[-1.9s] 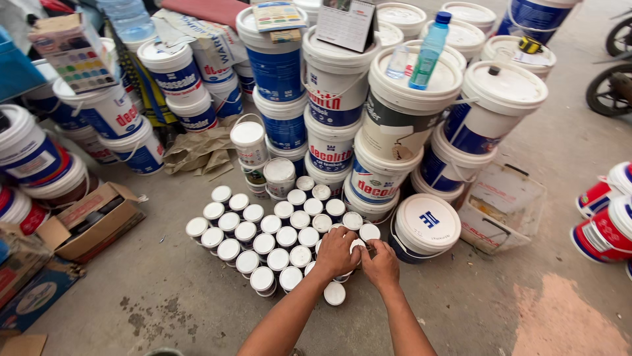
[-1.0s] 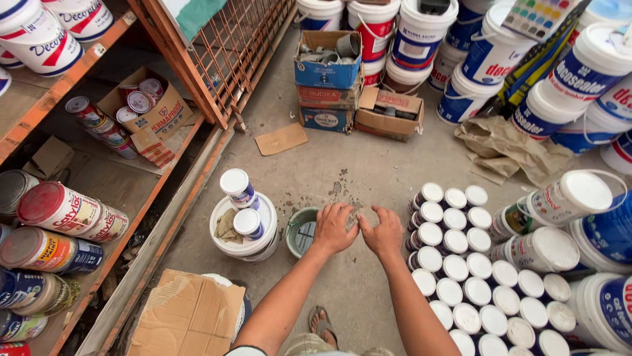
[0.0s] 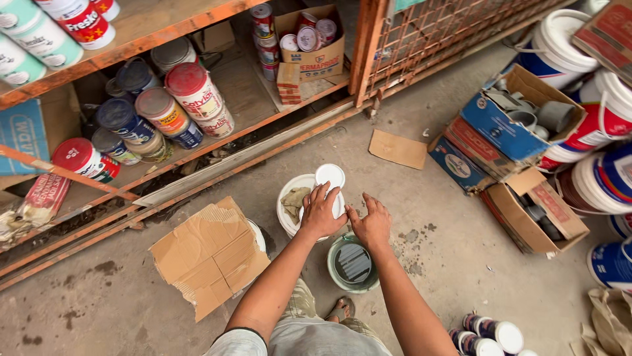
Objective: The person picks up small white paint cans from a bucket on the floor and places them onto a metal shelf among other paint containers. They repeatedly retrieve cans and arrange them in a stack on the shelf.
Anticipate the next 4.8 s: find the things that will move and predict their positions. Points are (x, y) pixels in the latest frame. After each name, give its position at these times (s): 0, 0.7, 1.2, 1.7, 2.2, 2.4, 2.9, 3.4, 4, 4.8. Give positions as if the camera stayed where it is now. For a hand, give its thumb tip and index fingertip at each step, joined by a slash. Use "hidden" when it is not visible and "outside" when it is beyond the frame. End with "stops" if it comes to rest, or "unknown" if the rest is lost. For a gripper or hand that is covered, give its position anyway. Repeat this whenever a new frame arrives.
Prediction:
small blue paint can with white lid: (330, 179) (330, 179) (330, 179) (330, 179) (330, 179) (330, 179) (332, 183) (334, 184) (345, 155) (376, 113)
left hand: (345, 214)/(338, 189) (327, 168)/(332, 154) (325, 171)/(336, 153) (322, 178)/(338, 165) (317, 177)/(338, 166) (318, 179)/(341, 166) (316, 192)/(341, 175) (320, 190)/(343, 178) (327, 168)/(353, 149) (358, 128)/(389, 104)
right hand: (347, 207)/(363, 196) (330, 165)/(341, 160) (329, 172)/(341, 165) (327, 182)/(343, 170) (319, 176)/(343, 172) (322, 179)/(346, 177) (318, 189)/(344, 180) (317, 188)/(346, 181) (325, 164)/(356, 152) (357, 124)/(390, 107)

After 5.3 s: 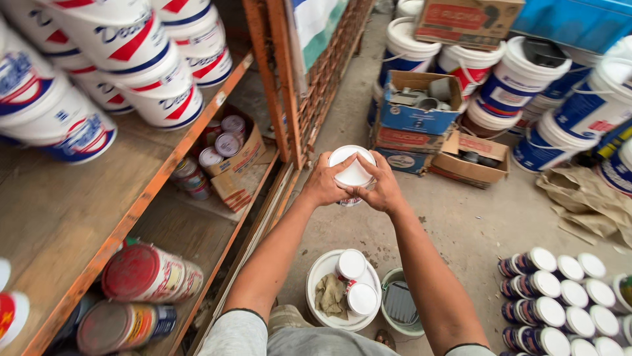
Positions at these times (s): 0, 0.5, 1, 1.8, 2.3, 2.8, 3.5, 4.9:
small blue paint can with white lid: (351, 171) (264, 174) (182, 213) (106, 239) (96, 247) (77, 265) (23, 216) (25, 190)
left hand: (355, 193)/(356, 154) (272, 196)/(258, 154) (198, 232)/(160, 195) (125, 254)/(75, 226) (117, 261)/(60, 235) (99, 277)/(36, 256) (46, 228)/outside (46, 199)/outside
right hand: (347, 191)/(357, 155) (262, 196)/(257, 154) (184, 235)/(159, 194) (108, 261)/(70, 224) (99, 269)/(56, 234) (78, 287)/(29, 255) (20, 233)/outside (22, 198)/outside

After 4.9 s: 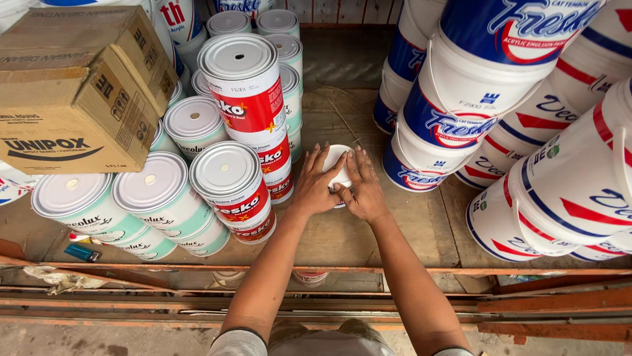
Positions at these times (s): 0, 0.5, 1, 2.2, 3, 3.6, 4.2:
small blue paint can with white lid: (339, 171) (336, 173) (336, 171) (335, 184) (328, 149) (327, 130) (329, 127)
left hand: (340, 194)/(348, 156) (334, 195)/(346, 157) (334, 195)/(347, 157) (344, 189)/(347, 160) (332, 156)/(339, 131) (329, 142)/(333, 121) (332, 140)/(335, 120)
right hand: (334, 186)/(346, 153) (331, 189)/(348, 155) (331, 189)/(350, 155) (331, 191)/(350, 158) (331, 155)/(336, 129) (328, 139)/(333, 121) (330, 135)/(333, 120)

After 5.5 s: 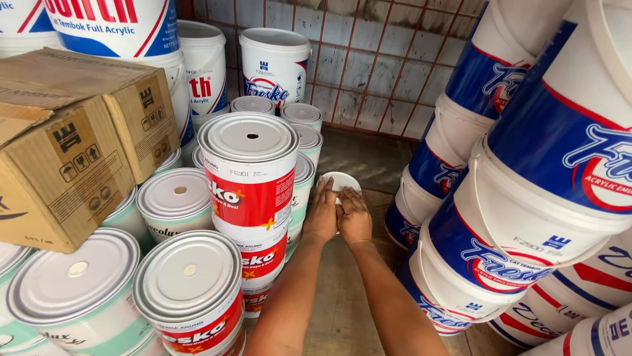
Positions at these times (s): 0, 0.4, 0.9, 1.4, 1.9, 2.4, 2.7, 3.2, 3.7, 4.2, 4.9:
left hand: (332, 212)/(335, 198) (336, 212)/(337, 188) (332, 225)/(338, 193) (336, 257)/(344, 233) (333, 311)/(340, 293) outside outside outside outside outside outside
right hand: (336, 203)/(340, 193) (336, 205)/(341, 187) (335, 224)/(345, 196) (338, 254)/(352, 227) (337, 305)/(352, 281) outside outside outside outside outside outside

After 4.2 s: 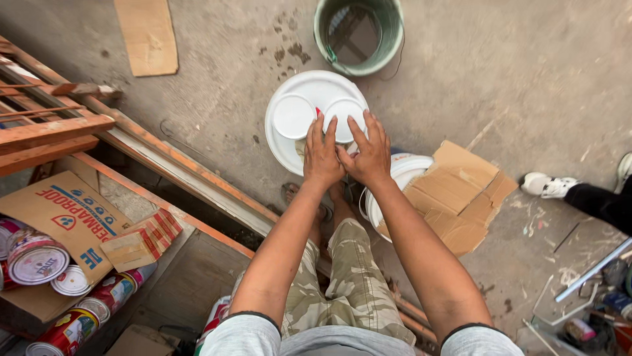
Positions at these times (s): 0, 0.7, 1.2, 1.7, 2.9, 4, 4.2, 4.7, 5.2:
small blue paint can with white lid: (345, 121) (343, 116) (349, 116) (359, 97) outside outside outside outside outside
left hand: (354, 152)/(334, 118) (347, 133)/(337, 106) (348, 132)/(346, 109) (362, 117)/(357, 79) (141, 154)/outside outside outside outside outside
right hand: (339, 148)/(349, 118) (339, 139)/(350, 106) (345, 132)/(359, 105) (360, 112)/(377, 83) (64, 202)/outside outside outside outside outside

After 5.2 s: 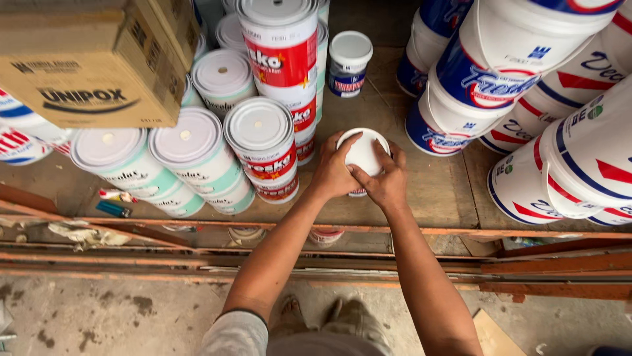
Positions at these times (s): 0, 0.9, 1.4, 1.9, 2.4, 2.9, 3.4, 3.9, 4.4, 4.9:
small blue paint can with white lid: (361, 159) (363, 126) (372, 95) (374, 42) (365, 19) (362, 12) (360, 9) (360, 10) (360, 18) (360, 18)
left hand: (358, 175)/(362, 133) (370, 133)/(356, 91) (381, 100)/(364, 52) (385, 46)/outside (359, 20)/outside (354, 18)/outside (355, 24)/outside (363, 35)/outside (361, 71)/(362, 33) (406, 174)/(416, 158)
right hand: (351, 169)/(377, 141) (354, 125)/(376, 100) (364, 90)/(386, 64) (372, 31)/(395, 9) (363, 17)/outside (358, 7)/outside (359, 9)/outside (364, 23)/outside (362, 63)/(381, 29) (401, 163)/(422, 148)

